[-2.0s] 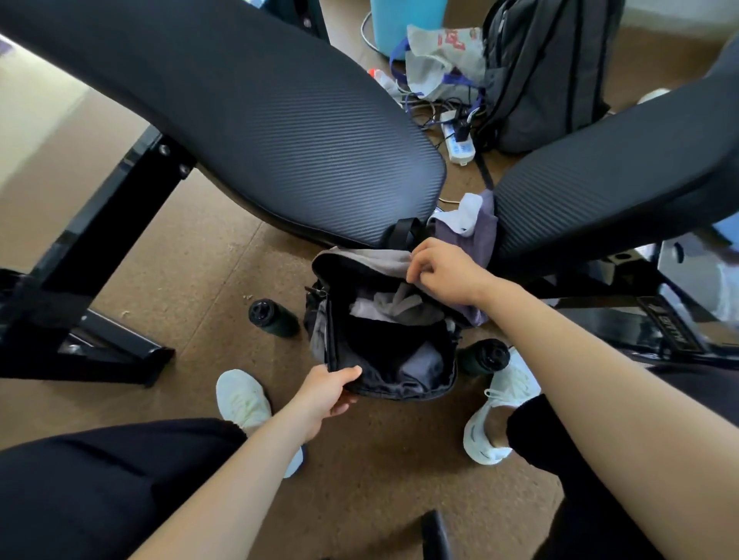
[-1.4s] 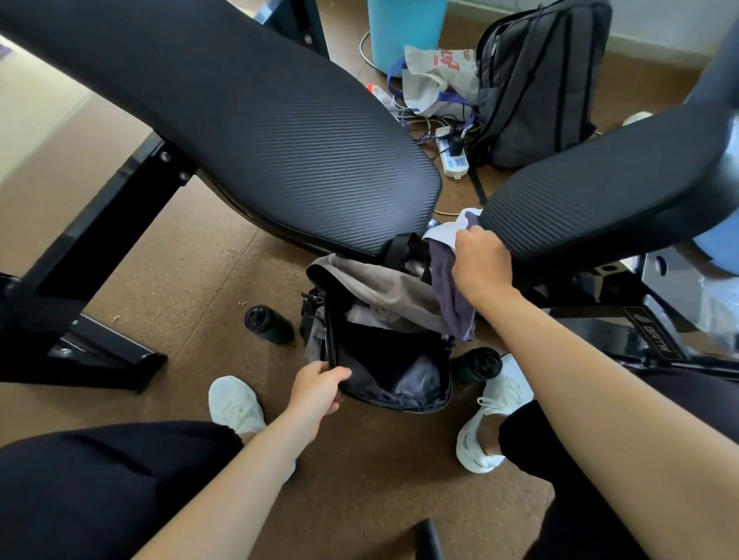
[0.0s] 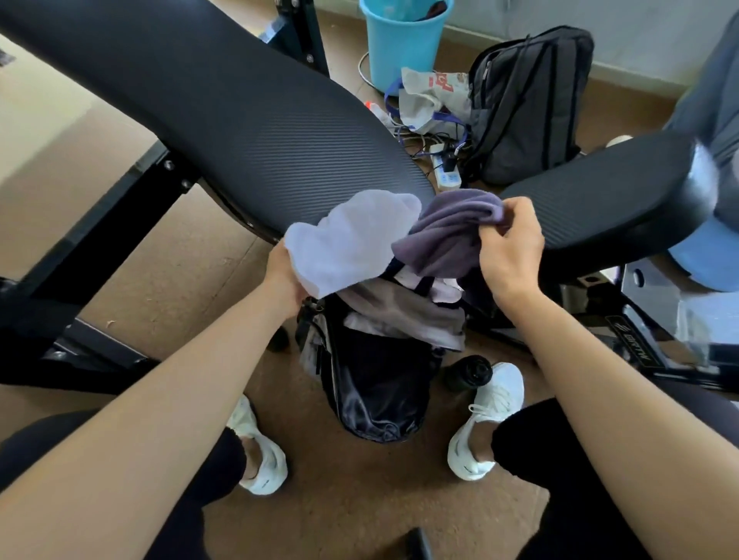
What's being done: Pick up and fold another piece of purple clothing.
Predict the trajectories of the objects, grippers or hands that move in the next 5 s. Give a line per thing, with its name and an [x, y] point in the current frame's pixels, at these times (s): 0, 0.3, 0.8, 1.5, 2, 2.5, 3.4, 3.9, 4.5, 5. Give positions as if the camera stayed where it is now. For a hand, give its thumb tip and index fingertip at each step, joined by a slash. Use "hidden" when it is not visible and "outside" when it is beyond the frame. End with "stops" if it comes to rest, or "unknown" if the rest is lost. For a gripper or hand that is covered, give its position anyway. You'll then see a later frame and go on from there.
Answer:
purple cloth: [448, 233] [478, 174] [394, 372] [373, 442] [382, 514] [284, 550] [327, 492] [324, 440] [367, 466] [390, 416]
white cloth: [352, 240] [375, 233] [364, 250] stops
left hand: [301, 240]/[318, 243] [334, 243]/[336, 219] [350, 333]/[357, 312] [299, 391]/[316, 382] [304, 420]/[320, 422] [332, 456]/[357, 453] [301, 466]/[306, 455] [288, 402]/[283, 401] [327, 455]/[310, 451] [297, 397]/[278, 435]
right hand: [489, 221]/[491, 215] [510, 200]/[521, 196] [421, 326]/[434, 333] [419, 404]/[404, 422] [402, 473]/[377, 466] [336, 475]/[342, 452] [378, 462]/[374, 460] [387, 416]/[393, 379] [420, 376]/[420, 391] [477, 349]/[471, 354]

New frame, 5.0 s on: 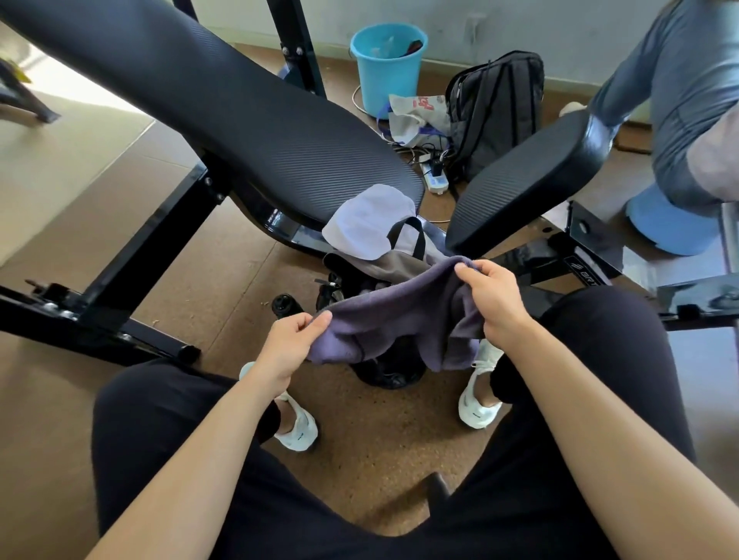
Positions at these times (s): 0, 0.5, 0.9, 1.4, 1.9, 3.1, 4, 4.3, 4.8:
purple cloth: [398, 318] [365, 364] [382, 348] [372, 363] [391, 360] [413, 339] [388, 307] [391, 308] [390, 314]
left hand: [331, 313]/[320, 337] [363, 323]/[369, 321] [371, 333]/[377, 316] [369, 330]/[380, 315] [363, 323]/[381, 315] [375, 385]/[365, 378] [303, 323]/[308, 316] [307, 319]/[316, 306] [316, 326]/[317, 319]
right hand: [456, 268]/[453, 273] [387, 334]/[374, 319] [380, 335]/[378, 316] [379, 323]/[389, 323] [380, 325]/[384, 311] [411, 299]/[413, 296] [465, 264]/[457, 266] [477, 260]/[470, 259] [481, 255]/[474, 254]

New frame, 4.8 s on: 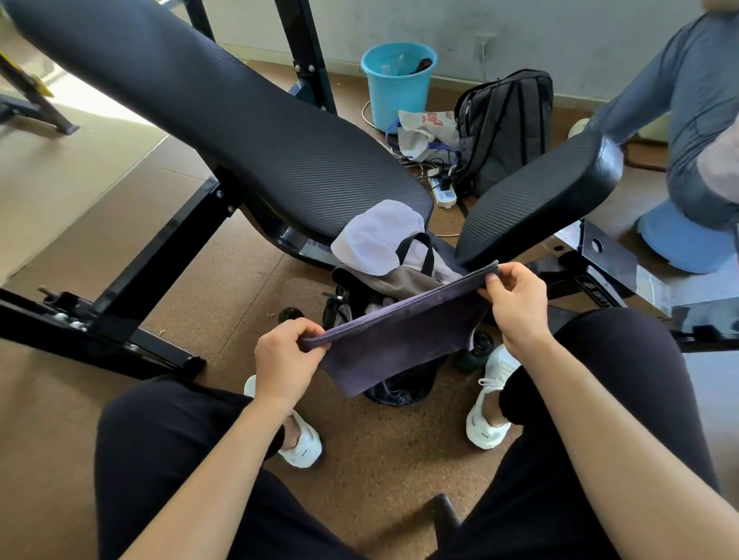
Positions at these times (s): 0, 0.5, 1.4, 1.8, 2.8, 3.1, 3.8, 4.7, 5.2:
purple cloth: [398, 333] [388, 331] [382, 366] [384, 372] [397, 370] [395, 354] [394, 394] [391, 334] [390, 346]
left hand: [323, 344]/[325, 337] [304, 310]/[304, 323] [368, 348]/[377, 342] [363, 324]/[369, 349] [366, 382]/[366, 321] [355, 330]/[360, 322] [386, 369]/[382, 332] [307, 320]/[315, 338] [352, 321]/[354, 323]
right hand: [491, 275]/[484, 273] [480, 280]/[477, 286] [378, 354]/[383, 334] [382, 347]/[385, 346] [423, 348]/[411, 341] [434, 330]/[424, 318] [380, 341]/[383, 343] [468, 284]/[469, 302] [414, 302]/[419, 321]

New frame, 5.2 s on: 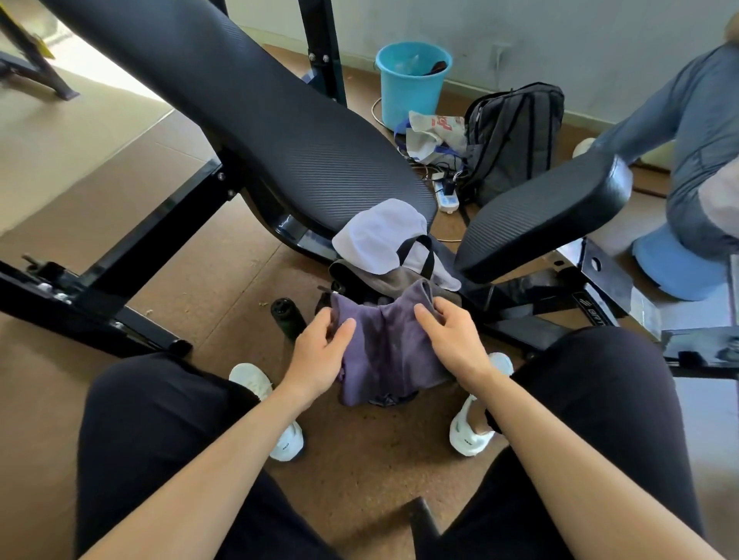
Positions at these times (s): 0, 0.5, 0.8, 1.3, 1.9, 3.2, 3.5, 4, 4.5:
purple cloth: [387, 346] [389, 354] [405, 347] [404, 348] [405, 345] [396, 340] [403, 340] [391, 362] [400, 351]
left hand: [351, 318]/[352, 320] [377, 338]/[394, 338] [390, 364]/[388, 350] [381, 360]/[382, 356] [366, 350]/[377, 347] [348, 342]/[362, 333] [369, 347]/[380, 343] [357, 339]/[365, 340] [354, 334]/[356, 319]
right hand: [415, 304]/[418, 323] [377, 329]/[384, 329] [398, 317]/[405, 324] [409, 326]/[415, 329] [406, 328]/[416, 332] [415, 322]/[415, 317] [413, 326]/[413, 325] [406, 339]/[407, 334] [414, 326]/[413, 321]

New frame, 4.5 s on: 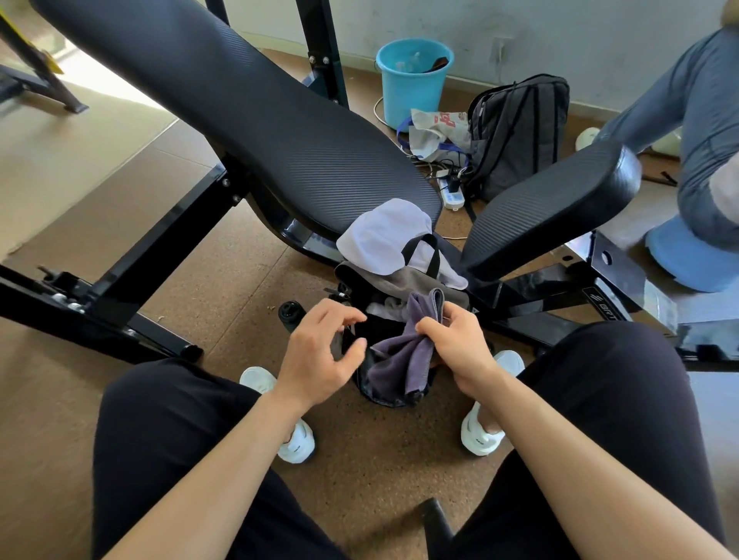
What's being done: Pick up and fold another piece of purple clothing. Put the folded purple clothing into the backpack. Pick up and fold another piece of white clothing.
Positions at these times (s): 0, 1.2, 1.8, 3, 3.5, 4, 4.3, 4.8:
purple cloth: [406, 352] [402, 332] [395, 333] [371, 362] [392, 320] [386, 305] [390, 298] [380, 302]
gray backpack with black lining: [390, 316] [390, 316] [390, 316] [390, 316] [399, 299] [399, 291] [397, 292] [397, 310]
left hand: [359, 337]/[360, 321] [380, 330]/[362, 314] [374, 367]/[386, 301] [377, 368]/[382, 345] [406, 325]/[387, 304] [396, 296]/[373, 302] [378, 287]/[369, 285] [369, 243]/[361, 248]
right hand: [420, 327]/[418, 321] [425, 312]/[439, 312] [398, 351]/[398, 301] [396, 340]/[391, 323] [421, 257]/[416, 253] [417, 264]/[413, 250] [425, 274]/[413, 253] [421, 294]/[408, 275]

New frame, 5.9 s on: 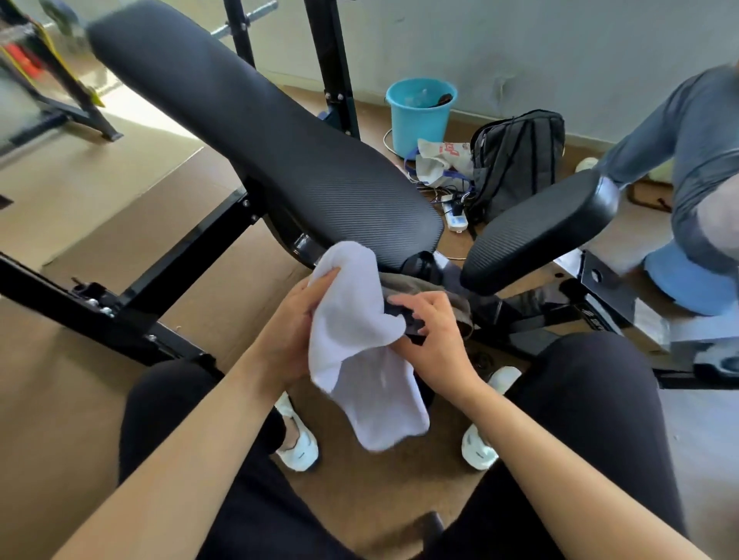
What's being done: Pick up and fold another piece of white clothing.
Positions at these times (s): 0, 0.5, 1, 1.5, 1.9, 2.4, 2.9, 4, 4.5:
white cloth: [360, 344] [406, 399] [388, 409] [384, 362] [348, 400] [419, 364] [418, 357] [405, 346] [391, 379]
left hand: [348, 276]/[367, 273] [353, 352]/[346, 337] [375, 370]/[371, 385] [322, 324]/[330, 325] [387, 359]/[387, 345] [390, 425]/[383, 413] [372, 360]/[366, 364] [354, 368]/[333, 371] [333, 326]/[340, 329]
right hand: [386, 333]/[386, 305] [383, 385]/[405, 383] [399, 359]/[407, 376] [439, 314]/[438, 332] [355, 389]/[360, 323] [455, 276]/[443, 285] [497, 308]/[507, 313] [476, 301]/[473, 313] [449, 325]/[457, 344]

